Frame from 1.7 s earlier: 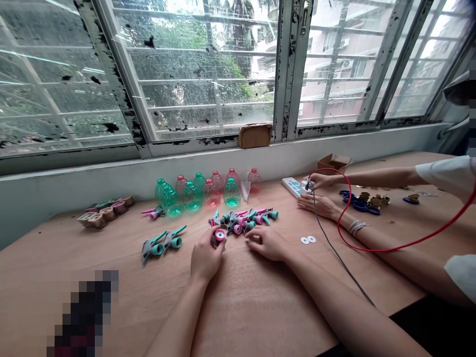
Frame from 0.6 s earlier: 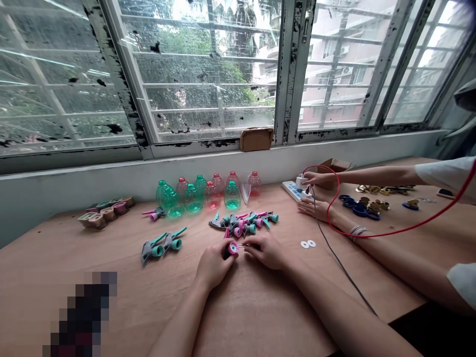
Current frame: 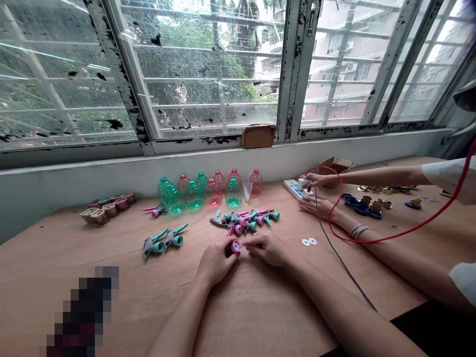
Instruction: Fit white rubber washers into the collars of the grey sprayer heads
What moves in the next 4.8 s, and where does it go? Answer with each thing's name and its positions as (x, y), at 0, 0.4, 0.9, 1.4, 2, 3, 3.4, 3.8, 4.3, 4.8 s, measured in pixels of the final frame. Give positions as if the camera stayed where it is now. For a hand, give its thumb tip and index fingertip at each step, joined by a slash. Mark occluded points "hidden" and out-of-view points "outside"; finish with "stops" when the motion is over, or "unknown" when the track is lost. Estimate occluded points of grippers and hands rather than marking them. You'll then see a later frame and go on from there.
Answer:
grey sprayer head with pink collar: (234, 246) (233, 246) (235, 249) (237, 254) (236, 251) (240, 257) (243, 259) (243, 257) stops
thin metal pick tool: (244, 247) (244, 247) (245, 246) (247, 254) (246, 252) hidden hidden (252, 254) stops
white rubber washer: (237, 246) (236, 246) hidden hidden (240, 252) hidden hidden (247, 258) (247, 255) (245, 254)
left hand: (236, 253)/(242, 243) (236, 253)/(242, 243) (236, 255)/(242, 244) (242, 260)/(247, 256) (240, 258)/(246, 252) (244, 263)/(251, 250) (248, 266)/(255, 252) (248, 265)/(254, 250) (247, 263)/(251, 253) (247, 262)/(252, 252)
right hand: (247, 248)/(238, 246) (247, 248)/(238, 246) (248, 244)/(246, 247) (251, 254)/(251, 260) (250, 252)/(252, 258) (252, 253)/(252, 257) (256, 254)/(254, 260) (256, 253)/(253, 259) (257, 253)/(253, 257) (252, 252)/(251, 256)

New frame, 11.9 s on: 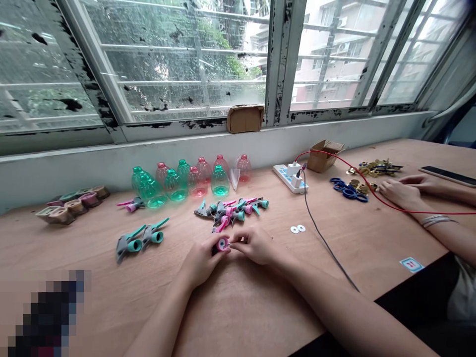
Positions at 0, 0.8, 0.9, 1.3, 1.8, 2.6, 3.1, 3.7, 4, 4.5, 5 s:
grey sprayer head with pink collar: (219, 244) (226, 248) (227, 250) (227, 252) (227, 251) (221, 240) (222, 239) (225, 240) (220, 239) (205, 233) (208, 233)
thin metal pick tool: (231, 244) (235, 249) (236, 249) (238, 252) (239, 248) (230, 239) (230, 237) (233, 235) (237, 231) (297, 218) (271, 210)
white rubber washer: (222, 244) (228, 250) (229, 251) (232, 254) (230, 251) (225, 238) (225, 237) (231, 231) (234, 230) (296, 226) (294, 229)
left hand: (229, 250)/(231, 239) (229, 254)/(235, 248) (231, 256)/(239, 247) (233, 258)/(240, 253) (233, 257)/(239, 245) (226, 245)/(228, 237) (227, 243)/(227, 236) (230, 246)/(229, 230) (226, 244)/(223, 228) (208, 239)/(214, 225) (210, 240)/(217, 229)
right hand: (231, 247)/(229, 248) (238, 247)/(240, 250) (238, 249)/(240, 250) (241, 252)/(238, 254) (241, 250)/(237, 252) (232, 240)/(227, 242) (231, 239)/(228, 238) (232, 236)/(234, 238) (238, 232)/(239, 233) (303, 222)/(303, 225) (279, 215)/(277, 219)

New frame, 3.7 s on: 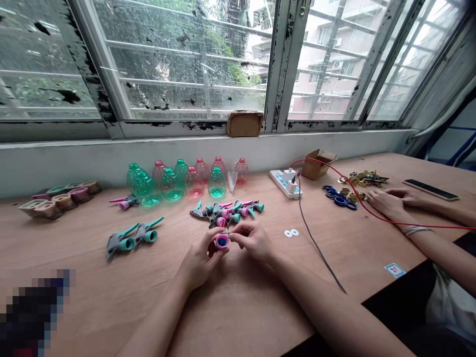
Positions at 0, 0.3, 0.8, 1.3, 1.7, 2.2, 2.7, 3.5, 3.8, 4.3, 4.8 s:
grey sprayer head with pink collar: (220, 241) (215, 239) (200, 233) (203, 234) (180, 226) (161, 228) stops
grey sprayer head with green collar: hidden hidden hidden (234, 215) (234, 215) (234, 217) (235, 216) (218, 244) (214, 246) (215, 250) (216, 251)
thin metal pick tool: (229, 235) (233, 231) (291, 222) (267, 213) hidden hidden hidden hidden (228, 235) (227, 241) (228, 247)
white rubber washer: (227, 231) (230, 230) (289, 229) stops
left hand: (226, 247)/(225, 231) (221, 244)/(219, 228) (204, 239)/(210, 225) (206, 240)/(213, 229) (189, 233)/(194, 226) (190, 231)/(191, 220) (216, 244)/(219, 229) (218, 252)/(225, 233) (219, 253)/(225, 243) (225, 255)/(228, 247) (224, 257)/(229, 249)
right hand: (229, 236)/(230, 238) (234, 233)/(235, 234) (297, 226)/(297, 229) (274, 218)/(272, 221) (236, 214)/(233, 218) (239, 221)/(237, 215) (239, 222)/(238, 215) (225, 248)/(222, 236) (234, 234)/(234, 239) (235, 238)/(234, 240) (230, 246)/(238, 248)

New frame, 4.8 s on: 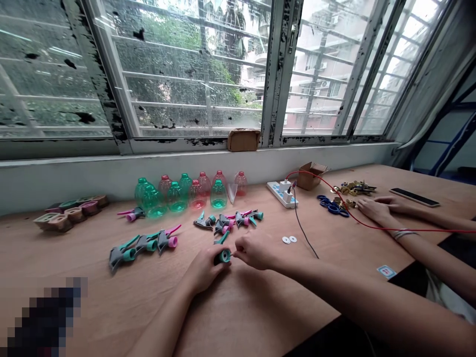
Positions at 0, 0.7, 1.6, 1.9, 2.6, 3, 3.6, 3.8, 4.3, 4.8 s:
grey sprayer head with green collar: (222, 256) (222, 251) (226, 258) (223, 253) (225, 254) (222, 253) (223, 252) (221, 252) (221, 250) (195, 238)
thin metal pick tool: (233, 254) (233, 249) (236, 254) (234, 250) (234, 254) (235, 254) (235, 252) (266, 238) (270, 212) hidden
white rubber washer: (225, 256) (224, 251) (229, 259) (225, 253) (228, 257) (226, 252) (227, 252) (261, 240) (288, 240) (288, 240)
left hand: (229, 263)/(233, 256) (230, 258)/(231, 250) (230, 266)/(236, 258) (229, 260)/(232, 251) (228, 262)/(234, 256) (227, 259)/(229, 249) (227, 259)/(230, 249) (226, 259)/(229, 248) (225, 257)/(227, 245) (196, 244)/(203, 234)
right hand: (234, 253)/(242, 254) (236, 250)/(240, 252) (238, 256)/(245, 256) (237, 249)/(243, 254) (234, 254)/(242, 255) (238, 253)/(245, 258) (239, 251)/(248, 258) (268, 239)/(277, 245) (274, 217)/(278, 220) (232, 233)/(230, 219)

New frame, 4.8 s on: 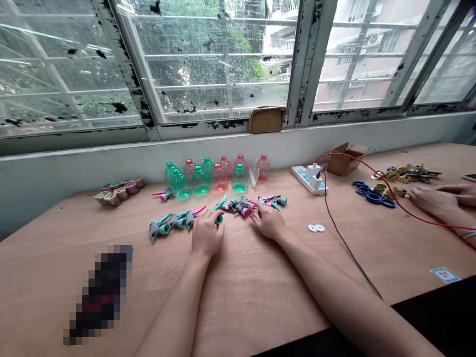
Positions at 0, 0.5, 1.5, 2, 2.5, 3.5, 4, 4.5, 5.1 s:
grey sprayer head with green collar: (218, 217) (185, 217) (189, 223) stops
grey sprayer head with pink collar: (248, 208) (250, 207) (240, 235) (226, 225) (239, 232) (240, 229) (241, 230) stops
thin metal pick tool: hidden hidden hidden (242, 221) (249, 229) (252, 225) (253, 228) (254, 232) (297, 214)
white rubber washer: hidden hidden hidden (229, 225) (243, 232) (243, 229) (244, 230) (246, 231) (312, 226)
left hand: (219, 223)/(225, 214) (202, 220)/(199, 211) (236, 242)/(246, 222) (234, 228)/(235, 220) (242, 237)/(244, 236) (247, 236)/(248, 227) (247, 237)/(250, 229) (251, 239)/(254, 231) (249, 240)/(252, 227)
right hand: (253, 215)/(251, 201) (248, 212)/(253, 202) (246, 237)/(241, 230) (248, 221)/(242, 222) (256, 228)/(260, 234) (256, 228)/(265, 237) (255, 230)/(267, 238) (254, 234)/(259, 243) (300, 217)/(303, 222)

